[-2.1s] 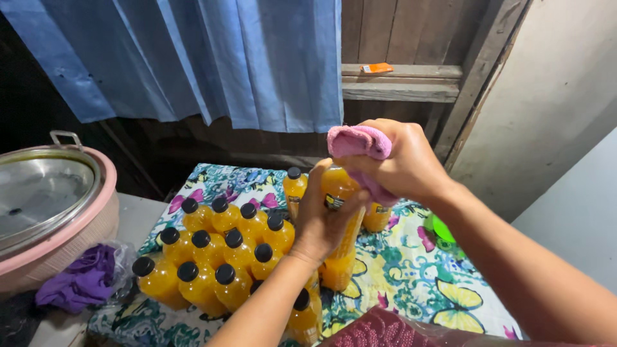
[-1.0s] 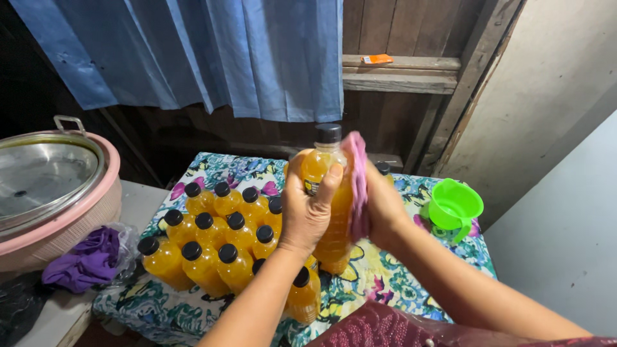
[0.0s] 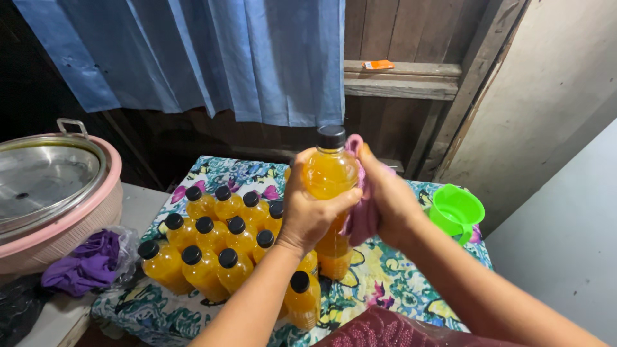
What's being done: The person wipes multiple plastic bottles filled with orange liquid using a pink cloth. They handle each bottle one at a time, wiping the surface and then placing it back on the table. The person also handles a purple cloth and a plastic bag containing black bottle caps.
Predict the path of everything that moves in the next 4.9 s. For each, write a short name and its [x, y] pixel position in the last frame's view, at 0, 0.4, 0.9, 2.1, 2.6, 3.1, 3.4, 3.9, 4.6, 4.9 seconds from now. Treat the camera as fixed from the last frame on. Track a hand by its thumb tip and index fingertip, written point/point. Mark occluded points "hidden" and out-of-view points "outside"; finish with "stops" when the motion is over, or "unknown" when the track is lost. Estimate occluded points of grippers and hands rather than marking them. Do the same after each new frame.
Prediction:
pink cloth: [361, 195] [366, 231] [376, 230] [360, 190] [343, 256] [326, 263] [342, 219] [377, 179] [387, 169] [382, 144]
orange juice bottle with black cap: [330, 193] [339, 188] [346, 195] [345, 244] [341, 289] [327, 289] [333, 281] stops
orange juice bottle with black cap: [380, 186] [380, 186] [380, 186] [380, 186] [380, 186] [380, 186] [380, 186] [378, 179] [391, 170] [386, 156]
left hand: [358, 193]/[326, 152] [363, 196]/[332, 144] [370, 208]/[354, 153] [377, 244]/[366, 188] [313, 227]/[316, 206] [312, 225]/[315, 208] [314, 211]/[316, 199] [332, 208]/[331, 195] [383, 214]/[360, 173] [401, 204]/[372, 151]
right hand: [363, 149]/[336, 159] [352, 174]/[328, 182] [355, 177]/[331, 188] [346, 195]/[357, 177] [336, 262]/[344, 248] [328, 276]/[324, 250] [339, 213]/[341, 198] [367, 171]/[376, 163] [382, 164]/[390, 161] [380, 127]/[387, 133]

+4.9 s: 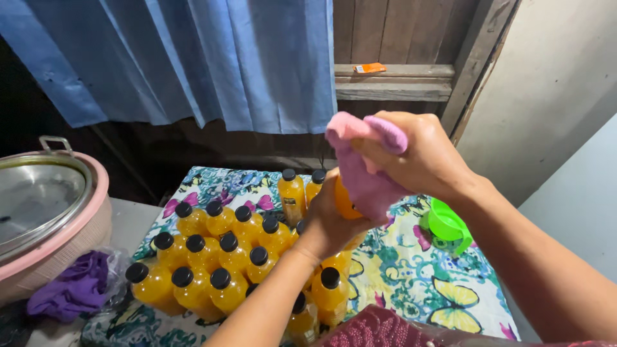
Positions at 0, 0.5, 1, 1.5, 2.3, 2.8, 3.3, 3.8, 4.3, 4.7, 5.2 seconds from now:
pink cloth: [364, 162] [351, 171] [344, 183] [359, 254] [357, 220] [353, 255] [375, 249] [365, 254] [369, 186] [379, 258] [377, 183]
orange juice bottle with black cap: [351, 200] [326, 200] [320, 211] [320, 213] [326, 213] [325, 219] [343, 225] [334, 214] [346, 226] [344, 213] [358, 235]
left hand: [388, 222]/[357, 166] [365, 216]/[333, 168] [351, 227]/[322, 181] [343, 227]/[330, 186] [350, 215]/[328, 182] [348, 225]/[331, 190] [362, 237]/[353, 192] [368, 218]/[332, 173] [367, 238]/[347, 181] [366, 222]/[341, 165] [391, 244]/[363, 178]
right hand: [361, 144]/[370, 150] [363, 143]/[343, 144] [358, 153]/[335, 163] [348, 217]/[316, 237] [358, 170]/[334, 177] [345, 205]/[323, 215] [354, 203]/[327, 215] [349, 224]/[330, 233] [368, 142]/[345, 153] [362, 217]/[342, 234] [355, 197]/[367, 182]

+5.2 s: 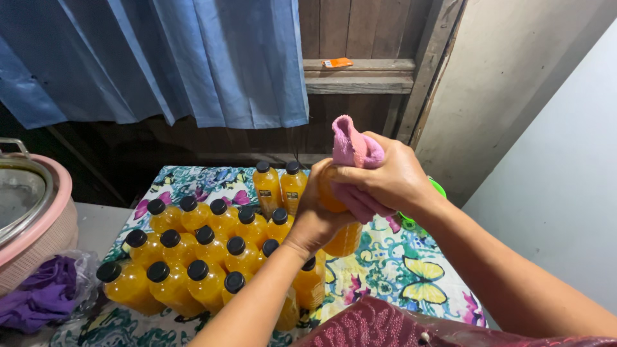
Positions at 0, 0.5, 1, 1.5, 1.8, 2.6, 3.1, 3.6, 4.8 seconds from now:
pink cloth: [355, 159] [372, 218] [353, 243] [347, 234] [362, 232] [343, 174] [318, 173] [340, 176] [355, 200]
orange juice bottle with black cap: [339, 210] [361, 251] [344, 263] [340, 256] [342, 251] stops
orange juice bottle with black cap: hidden [323, 189] [323, 189] [323, 189] [323, 189] [323, 189] [319, 190] [329, 192] [328, 165]
left hand: [370, 216]/[342, 158] [310, 249]/[311, 230] [289, 300]/[282, 277] [297, 306]/[284, 286] [302, 306]/[284, 288] [320, 249]/[316, 233] [310, 241]/[309, 237] [320, 243]/[317, 226] [343, 156]/[327, 141]
right hand: [335, 172]/[345, 159] [360, 223]/[366, 200] [349, 253]/[353, 231] [342, 243]/[348, 222] [349, 238]/[351, 215] [330, 173]/[339, 162] [316, 180]/[317, 164] [335, 178]/[338, 168] [365, 171]/[345, 176]

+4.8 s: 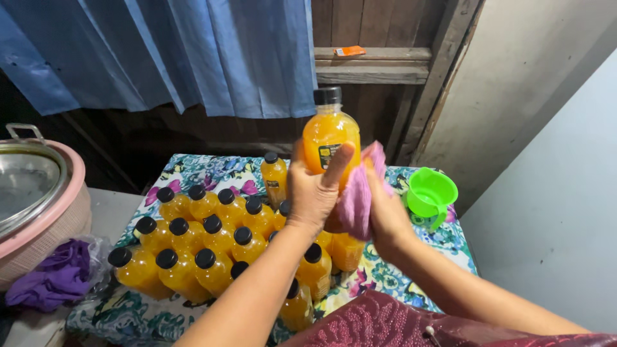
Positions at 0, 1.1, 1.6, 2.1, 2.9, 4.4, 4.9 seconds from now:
pink cloth: [361, 195] [368, 219] [372, 156] [376, 201] [378, 211] [345, 252] [349, 246]
orange juice bottle with black cap: [333, 159] [333, 158] [338, 172] [346, 176] [346, 163] [344, 277] [354, 269]
left hand: [349, 150]/[333, 134] [370, 164]/[327, 127] [357, 176]/[337, 141] [367, 191]/[357, 149] [367, 178]/[339, 128] [329, 263]/[332, 234] [322, 238]/[323, 218]
right hand: [372, 165]/[352, 170] [361, 180]/[330, 190] [377, 109]/[345, 123] [353, 151]/[329, 162] [366, 175]/[349, 185] [344, 266]/[341, 238] [347, 254]/[346, 238]

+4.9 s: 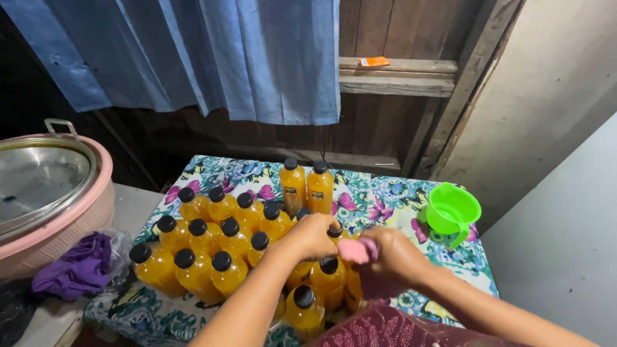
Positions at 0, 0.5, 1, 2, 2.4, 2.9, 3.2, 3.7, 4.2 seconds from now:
pink cloth: [362, 258] [336, 174] [311, 174] [335, 120] [343, 158] [353, 203] [350, 203] [360, 188] [349, 227]
orange juice bottle with black cap: [320, 188] [320, 188] [309, 187] [317, 165] [310, 164] [320, 150] [316, 157] [322, 176] [320, 168]
left hand: [335, 249]/[337, 228] [321, 206]/[304, 176] [315, 200]/[302, 179] [350, 178]/[314, 137] [340, 168]/[313, 133] [336, 154]/[320, 120] [353, 159]/[299, 128] [348, 175]/[325, 141] [362, 174]/[306, 128]
right hand: [359, 266]/[359, 250] [324, 174]/[338, 157] [314, 182]/[314, 166] [322, 92]/[328, 108] [351, 127]/[331, 139] [344, 161]/[320, 175] [340, 170]/[332, 179] [355, 136]/[327, 143] [345, 184]/[321, 203]

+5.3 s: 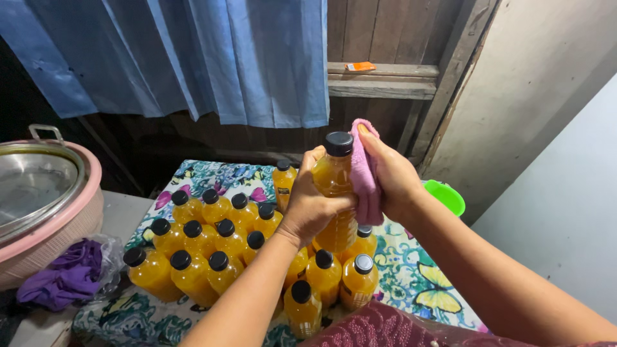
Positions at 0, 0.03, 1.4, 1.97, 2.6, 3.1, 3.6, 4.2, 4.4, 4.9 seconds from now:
pink cloth: [365, 173] [365, 173] [380, 254] [344, 301] [341, 298] [336, 307] [365, 282] [370, 237] [369, 232] [378, 228]
orange juice bottle with black cap: [335, 193] [336, 193] [355, 284] [333, 316] [332, 310] [330, 316] [341, 312] stops
orange juice bottle with black cap: [303, 307] [303, 307] [303, 307] [303, 307] [298, 311] [295, 314] [297, 319] [302, 306] stops
left hand: [358, 199]/[337, 150] [358, 199]/[337, 149] [339, 260]/[355, 238] [325, 269]/[334, 245] [299, 304]/[313, 285] [295, 299]/[300, 287] [307, 308]/[300, 284] [328, 241]/[339, 221] [329, 227]/[336, 221] [330, 220]/[341, 212]
right hand: [365, 135]/[342, 146] [365, 136]/[343, 145] [363, 259]/[369, 238] [342, 314]/[336, 288] [336, 314]/[335, 287] [331, 316]/[329, 289] [348, 269]/[348, 255] [358, 241]/[357, 216] [356, 235]/[361, 219] [358, 226]/[360, 210]

